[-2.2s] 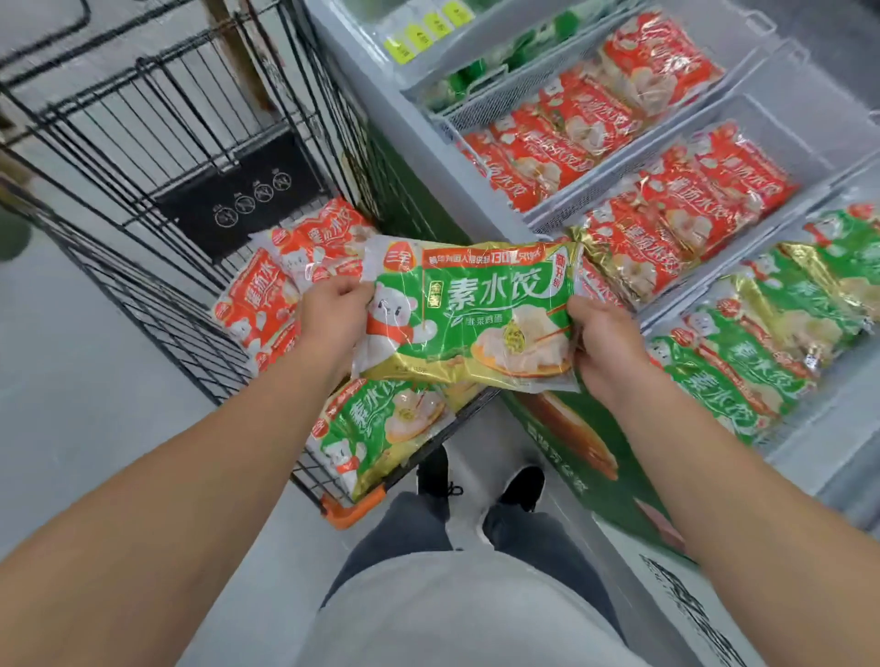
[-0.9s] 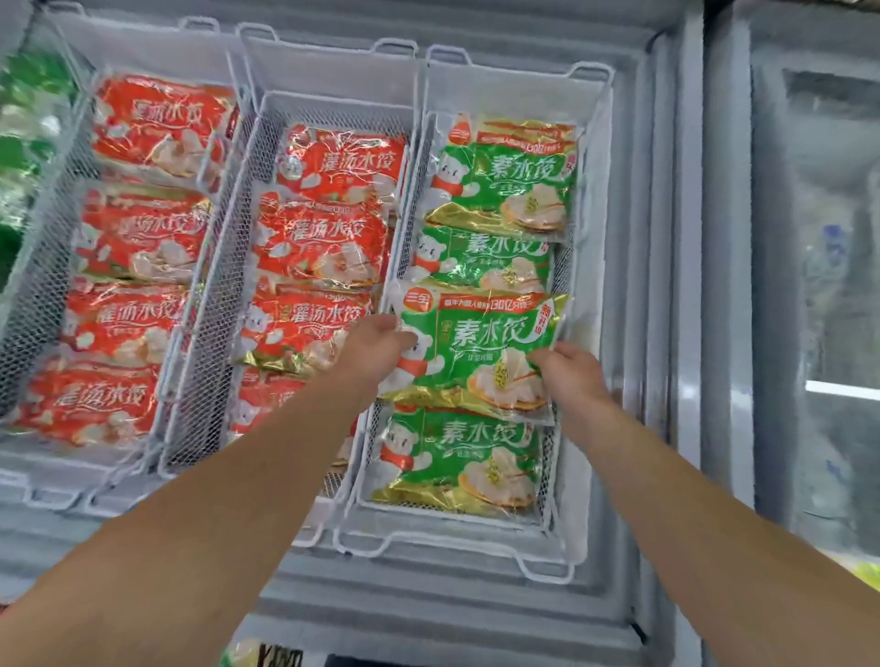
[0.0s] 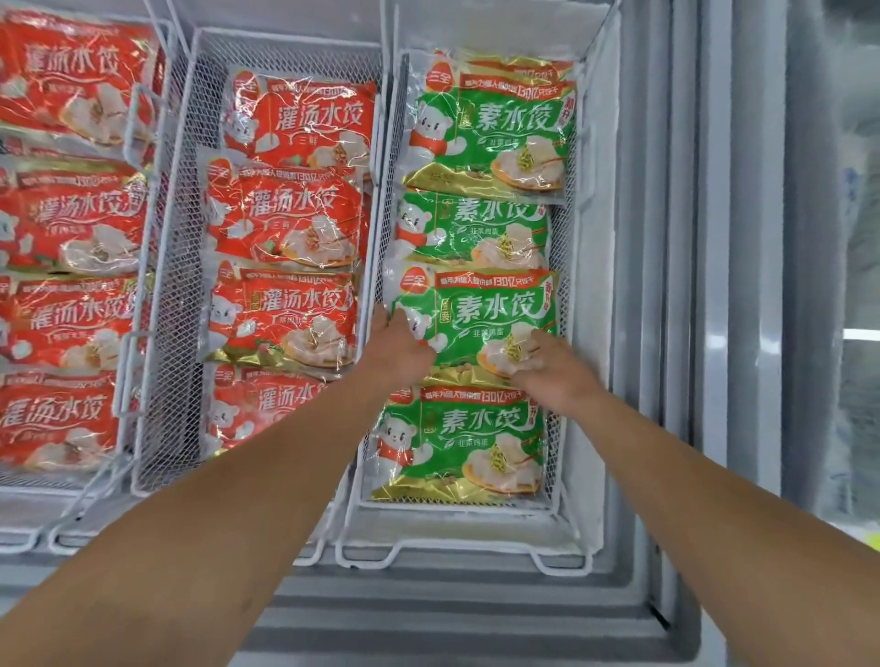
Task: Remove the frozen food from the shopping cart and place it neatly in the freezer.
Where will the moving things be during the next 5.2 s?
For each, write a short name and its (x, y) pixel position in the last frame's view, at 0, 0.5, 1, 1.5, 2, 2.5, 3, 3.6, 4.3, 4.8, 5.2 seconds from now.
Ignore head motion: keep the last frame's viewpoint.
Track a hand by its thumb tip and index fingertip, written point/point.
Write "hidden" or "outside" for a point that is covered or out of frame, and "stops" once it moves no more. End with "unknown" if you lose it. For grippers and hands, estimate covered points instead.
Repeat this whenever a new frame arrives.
green bag of frozen dumplings: (273, 633) (273, 633) (273, 633) (273, 633) (282, 645) (278, 599) (257, 623) (206, 665) (471, 429) (480, 265) (482, 219)
left hand: (433, 344)/(396, 301) (400, 417)/(372, 377) outside outside outside outside outside outside (359, 508)/(371, 529) (390, 268)/(393, 278) (423, 213)/(417, 204)
right hand: (510, 376)/(531, 329) (501, 439)/(505, 379) outside outside outside (204, 629)/(212, 642) (196, 660)/outside outside (608, 436)/(599, 447) (583, 265)/(573, 253) (539, 234)/(539, 210)

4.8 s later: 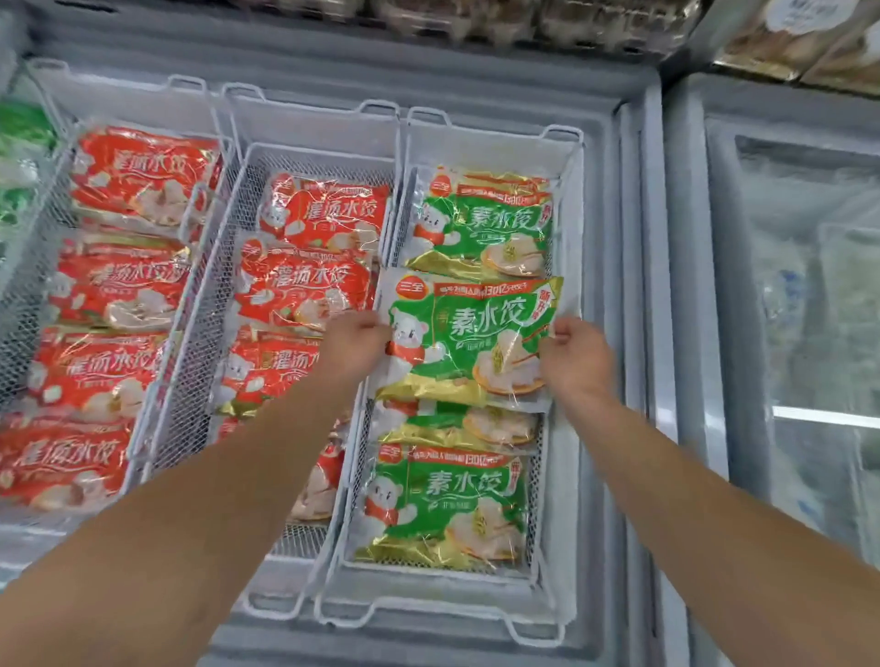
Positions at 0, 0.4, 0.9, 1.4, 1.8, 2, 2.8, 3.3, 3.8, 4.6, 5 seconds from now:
green bag of frozen dumplings: (467, 337) (472, 297) stops
left hand: (388, 336)/(390, 345) (420, 292)/(416, 284) (426, 351)/(413, 305) (421, 384)/(406, 346) (355, 559)/(330, 511) outside outside outside outside outside outside
right hand: (552, 342)/(545, 331) (518, 313)/(520, 293) (502, 372)/(510, 324) (490, 405)/(491, 368) (477, 553)/(464, 512) (396, 661)/(378, 617) outside outside outside outside outside

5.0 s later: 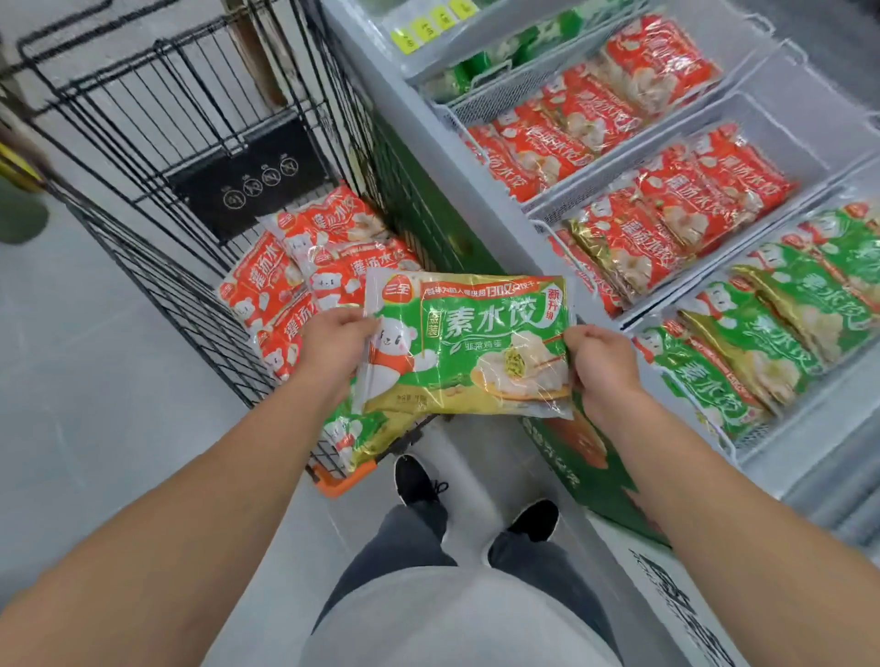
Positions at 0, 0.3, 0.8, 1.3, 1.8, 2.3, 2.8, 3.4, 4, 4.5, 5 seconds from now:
green bag of frozen dumplings: (467, 344) (613, 343) (796, 337) (852, 262) (868, 251) (851, 260) (850, 247) stops
green bag of frozen dumplings: (364, 432) (364, 432) (364, 432) (364, 432) (364, 432) (364, 432) (364, 432) (364, 432) (364, 432) (364, 432) (399, 409)
left hand: (379, 324)/(380, 322) (538, 304)/(548, 303) (777, 269)/(768, 263) (852, 187)/(853, 182) (875, 201)/(862, 182) (843, 243)/(842, 210) (861, 238)/(842, 218) (710, 296)/(693, 286) (363, 346)/(354, 340) (329, 390)/(318, 387) (340, 391)/(328, 390)
right hand: (565, 336)/(555, 338) (734, 369)/(731, 377) outside outside outside (868, 286)/outside (879, 295)/outside (770, 358)/(769, 341) (457, 344)/(453, 320) (409, 364)/(413, 343) (404, 367)/(411, 369)

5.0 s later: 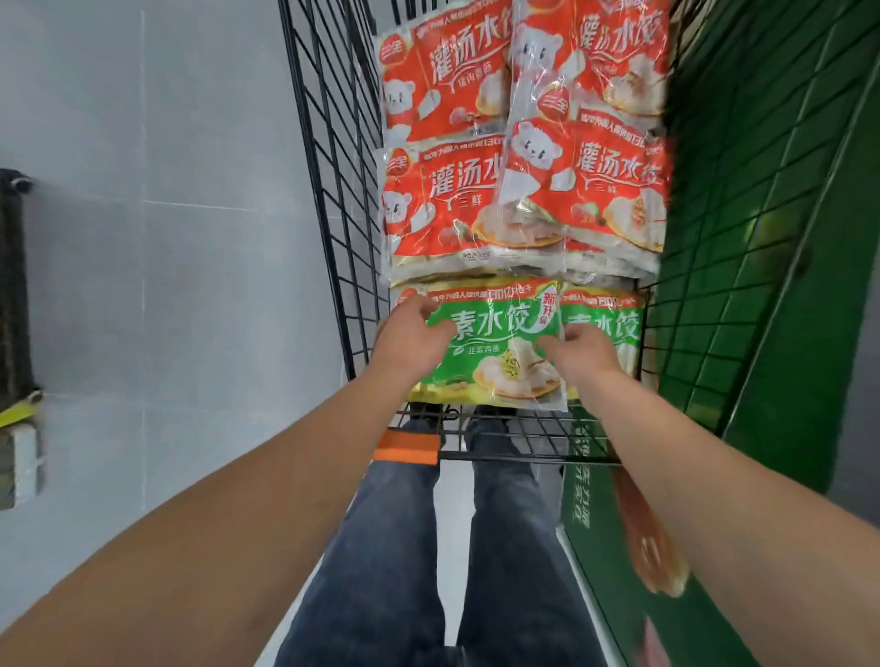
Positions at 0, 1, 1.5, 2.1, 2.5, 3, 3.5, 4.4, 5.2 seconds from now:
green bag of frozen dumplings: (481, 344) (541, 339) (704, 455) outside outside outside (872, 654) outside outside
left hand: (448, 319)/(433, 298) (434, 319)/(449, 332) (588, 351)/(601, 372) outside outside outside outside outside (486, 322)/(463, 293)
right hand: (540, 340)/(545, 346) (648, 346)/(636, 361) outside/(871, 582) outside outside outside outside outside (634, 405)/(647, 366)

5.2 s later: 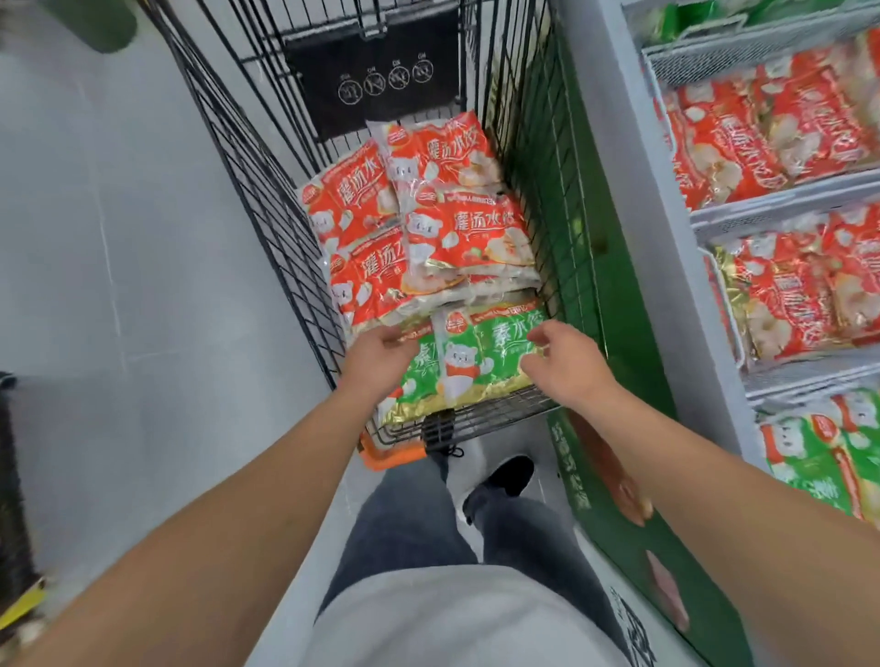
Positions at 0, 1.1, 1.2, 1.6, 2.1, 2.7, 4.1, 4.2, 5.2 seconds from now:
green bag of frozen dumplings: (492, 349) (484, 345) (468, 351) (461, 354) (454, 357) (499, 345) outside outside (879, 458)
left hand: (416, 338)/(399, 329) (429, 356)/(433, 359) (406, 363)/(409, 365) (399, 372)/(398, 367) (390, 377)/(395, 370) (413, 334)/(406, 338) outside outside (872, 461)/outside
right hand: (524, 357)/(528, 333) (517, 353)/(526, 327) (514, 348)/(522, 329) (512, 323)/(510, 331) (505, 340)/(503, 343) (596, 322)/(580, 321) outside outside outside

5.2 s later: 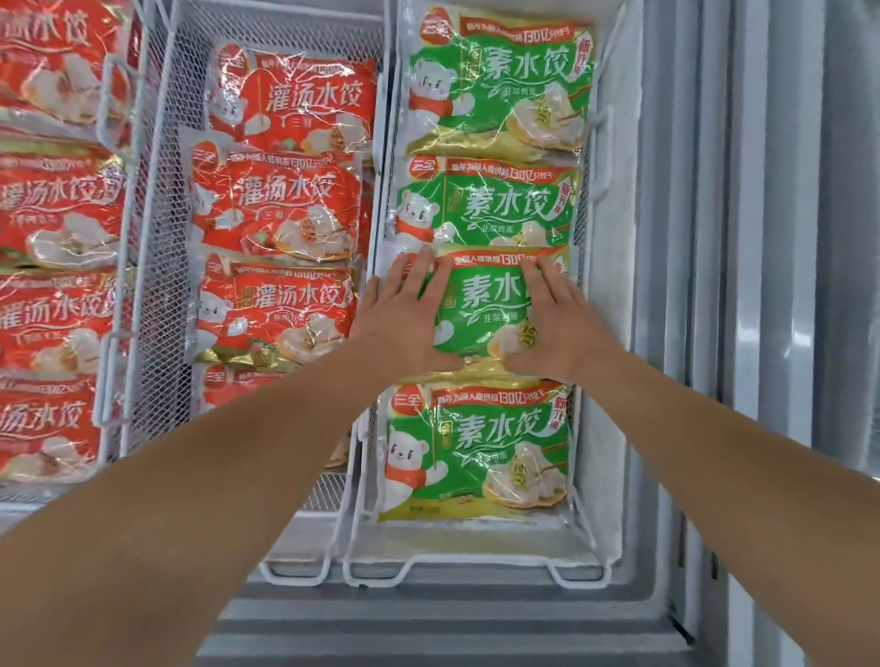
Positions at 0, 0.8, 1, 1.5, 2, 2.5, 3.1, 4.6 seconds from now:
green bag of frozen dumplings: outside outside outside outside outside outside (271, 634) outside
left hand: (463, 360)/(445, 253) (336, 531)/(300, 488) outside outside outside outside outside outside
right hand: (505, 363)/(527, 256) (449, 510)/(435, 431) (354, 652)/(332, 583) outside outside outside/(252, 627) (244, 599)/(250, 577) outside

